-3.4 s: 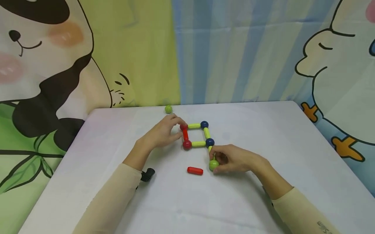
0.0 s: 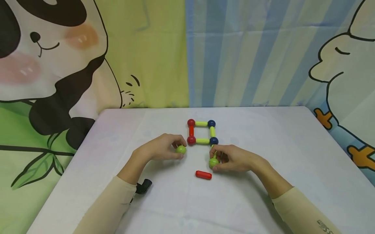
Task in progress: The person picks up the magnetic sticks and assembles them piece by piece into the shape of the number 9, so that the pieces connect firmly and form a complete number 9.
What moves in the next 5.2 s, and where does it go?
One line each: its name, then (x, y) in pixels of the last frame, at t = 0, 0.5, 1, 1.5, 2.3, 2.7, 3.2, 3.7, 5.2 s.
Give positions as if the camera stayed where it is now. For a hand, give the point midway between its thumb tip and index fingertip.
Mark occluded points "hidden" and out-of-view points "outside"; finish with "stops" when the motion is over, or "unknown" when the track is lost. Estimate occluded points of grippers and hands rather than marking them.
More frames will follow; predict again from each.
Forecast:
green magnetic ball: (181, 150) (187, 155) (187, 155) (188, 157) hidden hidden hidden hidden (186, 161)
red magnetic stick: (203, 175) (203, 175) (203, 175) (203, 175) (203, 175) (203, 169) (202, 163) stops
left hand: (183, 153) (188, 159) (191, 158) (198, 164) (202, 178) (202, 171) (201, 166) (202, 166) (188, 163)

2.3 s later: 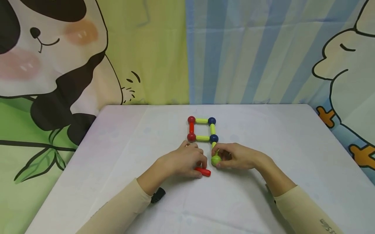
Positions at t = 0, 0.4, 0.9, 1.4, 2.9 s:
red magnetic stick: (203, 172) (202, 166) (202, 160) stops
left hand: (201, 175) (201, 168) (201, 163) (201, 163) (187, 160)
right hand: (214, 163) (214, 162) (214, 163) (212, 162) (206, 164)

